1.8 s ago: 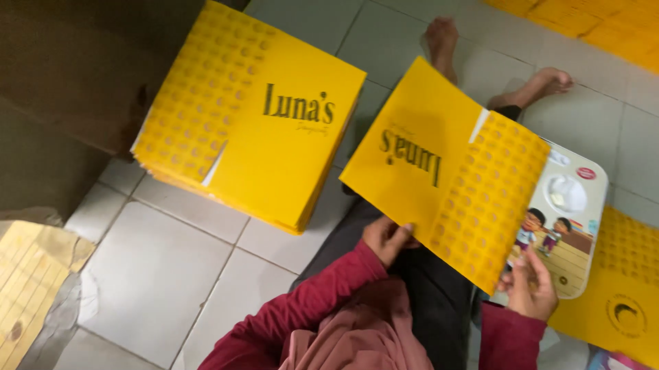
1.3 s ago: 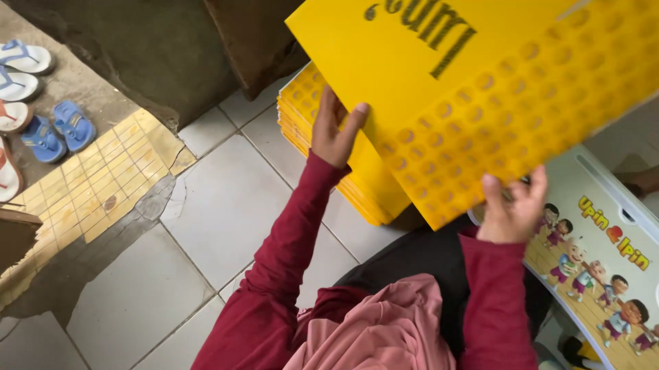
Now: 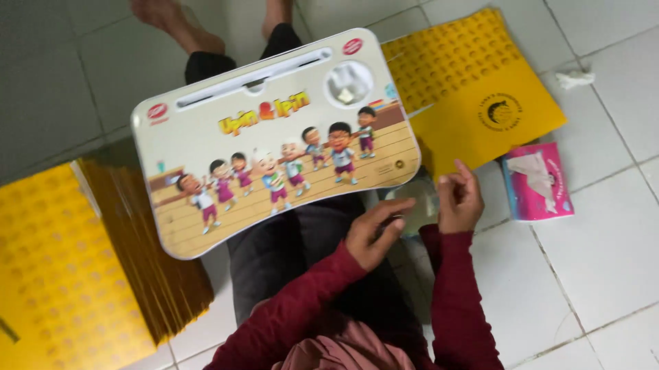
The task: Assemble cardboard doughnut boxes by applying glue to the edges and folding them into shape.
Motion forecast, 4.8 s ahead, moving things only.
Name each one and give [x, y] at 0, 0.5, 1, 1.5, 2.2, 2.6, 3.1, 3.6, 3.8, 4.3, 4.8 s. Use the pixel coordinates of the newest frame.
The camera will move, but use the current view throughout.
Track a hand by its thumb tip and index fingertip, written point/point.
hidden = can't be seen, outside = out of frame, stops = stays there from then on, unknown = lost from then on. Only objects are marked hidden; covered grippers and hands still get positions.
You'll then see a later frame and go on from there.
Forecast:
yellow Luna's doughnut box: [468, 92] [486, 103] [559, 52] [274, 141] [258, 134] [258, 132] [263, 135] [278, 138] [287, 137] stops
blue-tipped glue applicator stick: hidden hidden hidden hidden [456, 236] [456, 236] [456, 236] [456, 236] [456, 236] [462, 220] [421, 225]
left hand: [402, 224]/[411, 203] [463, 171]/[463, 158] [429, 111]/[444, 96] [136, 204]/[165, 177] [284, 219]/[275, 191] [267, 228]/[274, 221] [261, 218]/[270, 222] [278, 202]/[285, 199] [279, 201]/[288, 196] [281, 196]/[293, 195] [280, 198]/[283, 192]
right hand: [445, 178]/[460, 161] [497, 166]/[509, 172] [520, 147]/[508, 143] [360, 116]/[362, 118] [291, 219]/[294, 172] [305, 211]/[301, 195] [315, 203]/[306, 199] [458, 216]/[460, 207] [464, 246]/[473, 240] [470, 219]/[471, 219] [427, 220]/[429, 224]

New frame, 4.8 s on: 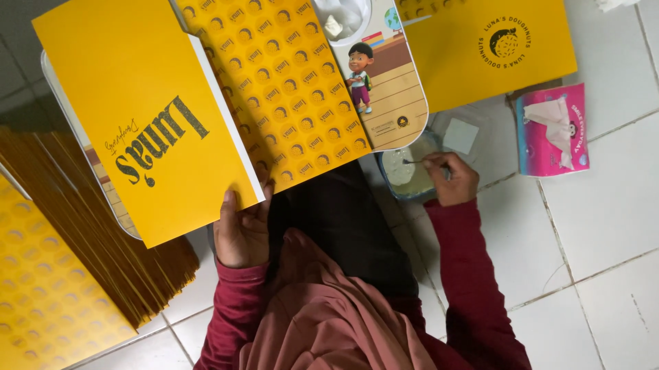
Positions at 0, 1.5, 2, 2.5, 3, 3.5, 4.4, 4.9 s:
yellow Luna's doughnut box: [203, 95] [200, 96] [198, 94] [198, 94] [196, 95] [189, 93] [187, 91] [180, 94]
blue-tipped glue applicator stick: [420, 161] [433, 148] [415, 160] [416, 159] [445, 164] [331, 123] [226, 33] [255, 107]
right hand: [427, 157]/[430, 163] [442, 148]/[446, 145] [419, 152]/[416, 160] [426, 153]/[424, 160] [467, 154]/[469, 154] [340, 89]/[336, 76] [197, 1]/outside [229, 82]/[230, 80]

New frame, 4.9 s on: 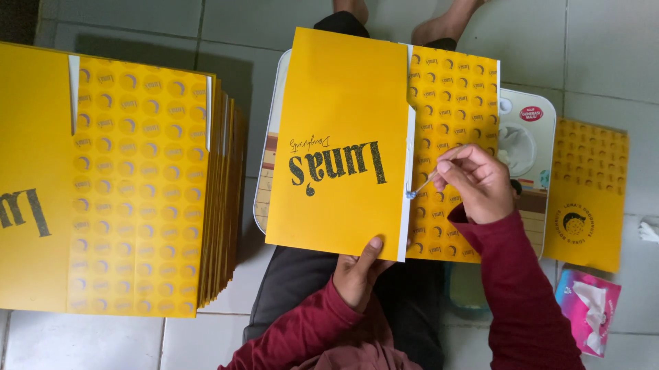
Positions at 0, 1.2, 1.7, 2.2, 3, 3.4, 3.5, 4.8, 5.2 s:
blue-tipped glue applicator stick: [424, 185] [425, 160] [429, 106] [419, 209] [419, 228] [420, 222] [422, 196] [417, 209] [422, 137]
left hand: [379, 239]/[382, 219] [379, 243]/[381, 220] [378, 243]/[380, 220] [378, 241]/[382, 222] [379, 232]/[381, 233] [376, 235]/[378, 235] [377, 235]/[378, 234] [374, 235]/[376, 233] [373, 242]/[374, 220]
right hand: [440, 165]/[439, 164] [437, 142]/[440, 139] [446, 84]/[450, 86] [434, 195]/[435, 190] [433, 223]/[429, 219] [436, 217]/[434, 214] [441, 190]/[440, 186] [435, 199]/[434, 196] [437, 125]/[437, 125]

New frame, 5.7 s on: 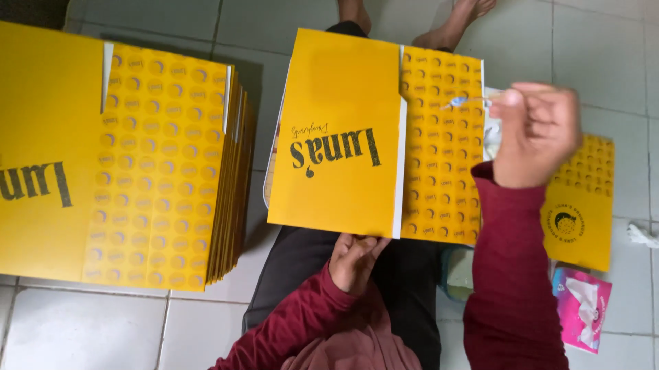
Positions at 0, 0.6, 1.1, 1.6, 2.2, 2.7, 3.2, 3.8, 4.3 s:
blue-tipped glue applicator stick: [477, 99] [416, 270] [413, 264] [415, 260] [415, 253] [409, 174] [414, 114] [427, 74] hidden
left hand: [372, 243]/[372, 224] [373, 227]/[376, 230] [375, 226]/[373, 233] [374, 227]/[375, 229] [379, 233]/[377, 226] [378, 238]/[378, 223] [377, 234]/[361, 254] [378, 237]/[354, 259] [368, 236]/[366, 239]
right hand: [515, 86]/[521, 89] [421, 287]/[429, 294] [420, 284]/[424, 285] [415, 277]/[425, 283] [437, 253]/[433, 247] [430, 171]/[429, 168] [429, 107]/[434, 106] [450, 62]/[452, 63] unknown

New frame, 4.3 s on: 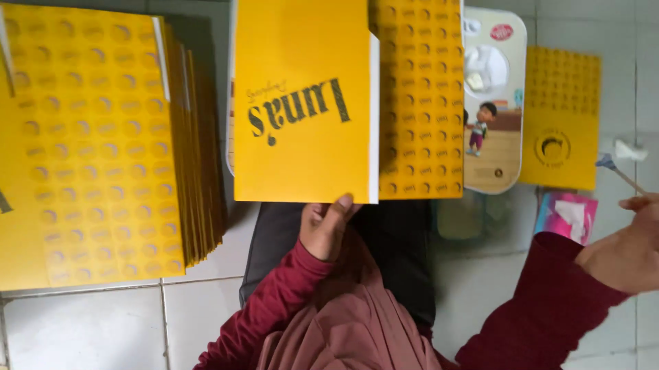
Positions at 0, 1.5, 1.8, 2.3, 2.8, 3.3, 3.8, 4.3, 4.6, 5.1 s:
left hand: [348, 197]/[347, 201] [347, 192]/[345, 173] [348, 187]/[347, 169] [351, 188]/[350, 174] [351, 191]/[350, 179] [351, 189]/[349, 175] [351, 189]/[348, 176] [350, 188]/[347, 174] [352, 207]/[354, 192] [361, 74]/[362, 53]

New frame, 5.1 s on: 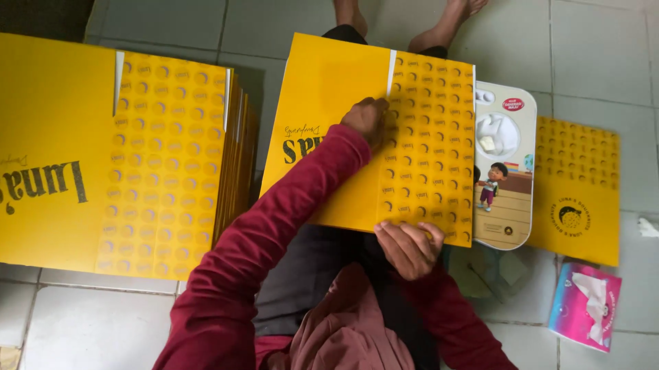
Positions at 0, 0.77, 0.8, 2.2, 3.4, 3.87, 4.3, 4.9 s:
left hand: [383, 126]/[386, 110] [388, 123]/[392, 119] [388, 123]/[391, 117] [396, 124]/[393, 116] [396, 149]/[399, 114] [395, 172]/[398, 113] stops

